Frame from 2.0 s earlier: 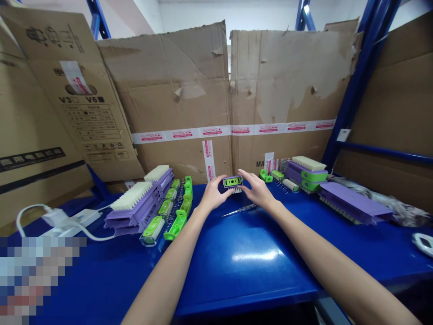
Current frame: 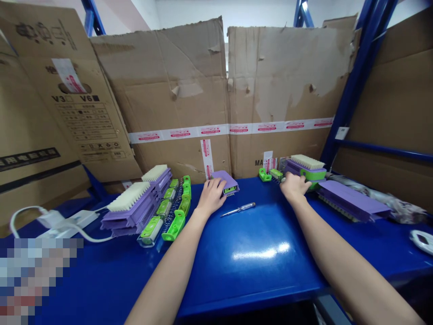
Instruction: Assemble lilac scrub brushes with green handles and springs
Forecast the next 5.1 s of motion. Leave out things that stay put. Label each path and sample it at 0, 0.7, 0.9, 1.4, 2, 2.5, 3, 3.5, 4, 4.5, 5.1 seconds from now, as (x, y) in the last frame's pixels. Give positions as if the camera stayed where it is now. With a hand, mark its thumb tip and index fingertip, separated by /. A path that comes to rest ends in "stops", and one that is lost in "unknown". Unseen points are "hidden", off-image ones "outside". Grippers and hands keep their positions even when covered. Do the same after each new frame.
small white and green brush head: (286, 183) (253, 183) (250, 186) (252, 180) (260, 182) (261, 176) (228, 187) (227, 190) (227, 188) stops
clear plastic cap: (268, 186) (251, 185) (250, 188) (251, 185) (255, 188) (251, 191) hidden hidden hidden hidden hidden
right hand: (284, 182)/(285, 179) (258, 185)/(252, 177) (250, 186)/(248, 180) (252, 177)/(251, 175) (257, 179)/(257, 182) (257, 173)/(258, 172) (233, 189)/(235, 185) (232, 192)/(229, 188) (237, 190)/(228, 186) (238, 188)/(229, 185) (233, 189)/(228, 181)

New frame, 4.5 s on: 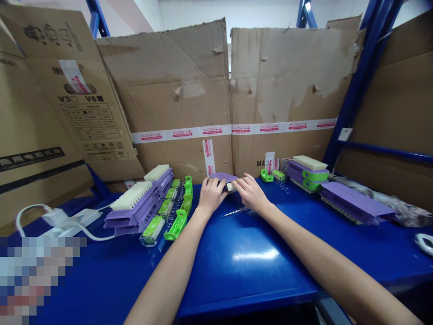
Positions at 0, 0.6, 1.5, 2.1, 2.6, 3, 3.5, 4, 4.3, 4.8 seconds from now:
lilac scrub brush with green end: (225, 178) (226, 178) (234, 178) (235, 182) (235, 182) (238, 186) (233, 182) (230, 180) (226, 177) (224, 185)
small white and green brush head: (231, 187) (230, 186) (231, 186) (230, 183) (230, 182) (234, 180) (232, 191) (236, 188) (236, 175) (243, 187)
left hand: (226, 191)/(226, 181) (225, 189)/(227, 179) (237, 190)/(231, 178) (235, 186)/(231, 177) (236, 185)/(230, 176) (230, 188)/(226, 182) (222, 192)/(229, 184) (225, 193)/(229, 185) (229, 187)/(229, 183) (235, 193)/(235, 192)
right hand: (240, 189)/(231, 185) (234, 190)/(230, 181) (238, 190)/(231, 173) (242, 190)/(236, 170) (242, 190)/(237, 169) (240, 190)/(239, 167) (242, 193)/(236, 172) (253, 190)/(255, 177) (246, 185)/(252, 172) (245, 180)/(248, 177)

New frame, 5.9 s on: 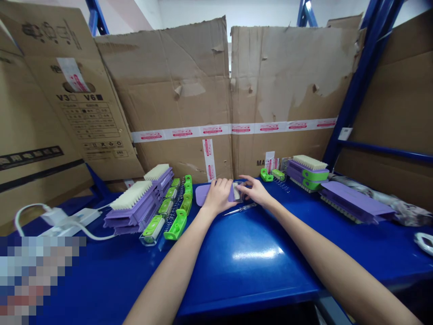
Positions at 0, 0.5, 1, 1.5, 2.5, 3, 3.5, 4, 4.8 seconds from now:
lilac scrub brush with green end: (215, 193) (216, 193) (217, 192) (217, 191) (218, 193) (223, 184) (227, 179) (228, 179) (225, 188)
small white and green brush head: (236, 192) (236, 192) (238, 192) (238, 191) (239, 192) (221, 169) (226, 167) (226, 167) hidden
clear plastic cap: (241, 191) (241, 192) (241, 192) (240, 191) (242, 191) (220, 166) (227, 164) (226, 165) (210, 182)
left hand: (238, 201)/(233, 181) (237, 202)/(237, 182) (240, 204)/(238, 182) (237, 202)/(236, 178) (240, 203)/(234, 182) (224, 175)/(215, 169) (232, 179)/(226, 176) (233, 179)/(229, 176) (217, 174)/(211, 178)
right hand: (236, 186)/(237, 176) (238, 188)/(237, 174) (236, 188)/(236, 174) (237, 185)/(239, 173) (236, 188)/(238, 173) (239, 179)/(239, 169) (229, 195)/(236, 171) (229, 196)/(241, 169) (231, 199)/(224, 178)

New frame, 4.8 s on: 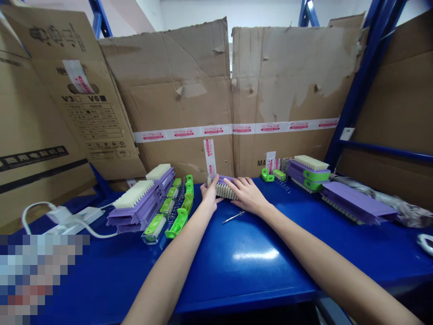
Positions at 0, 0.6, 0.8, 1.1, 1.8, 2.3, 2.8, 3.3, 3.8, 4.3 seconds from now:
lilac scrub brush with green end: (225, 188) (231, 188) (230, 186) (234, 185) (229, 184) (229, 184) (229, 184) (225, 180) (217, 178) (216, 178)
clear plastic cap: (211, 181) (215, 179) (214, 180) (212, 181) (207, 184) (207, 184) (207, 184) (204, 183) (202, 182) (200, 181)
lilac scrub brush body: (358, 203) (358, 203) (358, 203) (358, 203) (358, 203) (345, 201) (291, 191) (251, 183) (247, 182) (240, 182)
left hand: (218, 174)/(212, 178) (221, 177)/(220, 174) (220, 176)/(219, 177) (237, 194)/(239, 184) (237, 193)/(236, 183) (238, 192)/(232, 183) (235, 190)/(228, 181) (222, 188)/(225, 177) (220, 190)/(221, 182) (237, 189)/(232, 178)
right hand: (232, 198)/(224, 178) (235, 190)/(239, 173) (235, 196)/(236, 174) (239, 194)/(237, 174) (272, 164)/(271, 158) (321, 180)/(331, 173) unknown

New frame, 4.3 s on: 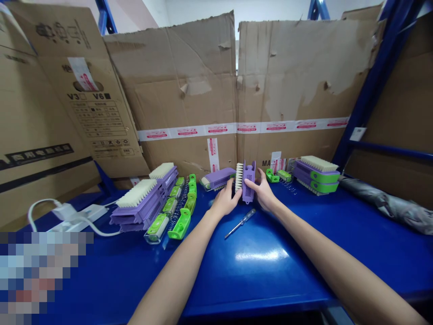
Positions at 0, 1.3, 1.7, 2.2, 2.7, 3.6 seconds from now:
small white and green brush head: (206, 182) (206, 182) (206, 182) (206, 182) (206, 182) (215, 182)
clear plastic cap: (204, 183) (204, 183) (204, 183) (204, 183) (204, 183) (214, 182)
lilac scrub brush body: (245, 182) (240, 190) (241, 191) (242, 191) (242, 192) (242, 198)
left hand: (241, 190)/(236, 178) (240, 200)/(232, 181) (242, 202)/(233, 181) (243, 202)/(233, 181) (242, 200)/(234, 182) (224, 182)/(216, 174)
right hand: (245, 179)/(257, 167) (251, 181)/(250, 178) (251, 180)/(250, 178) (252, 182)/(251, 175) (253, 182)/(250, 175) (254, 182)/(252, 172)

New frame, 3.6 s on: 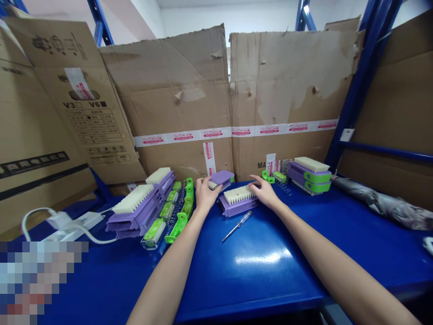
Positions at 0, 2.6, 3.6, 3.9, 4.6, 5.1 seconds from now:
lilac scrub brush with green end: (221, 180) hidden (362, 213) stops
lilac scrub brush body: (239, 200) (226, 189) stops
green plastic handle piece: (268, 178) (268, 178) (265, 176) (255, 180) (253, 186) (255, 184)
left hand: (220, 185)/(212, 178) (223, 189)/(209, 180) (226, 191)/(215, 182) stops

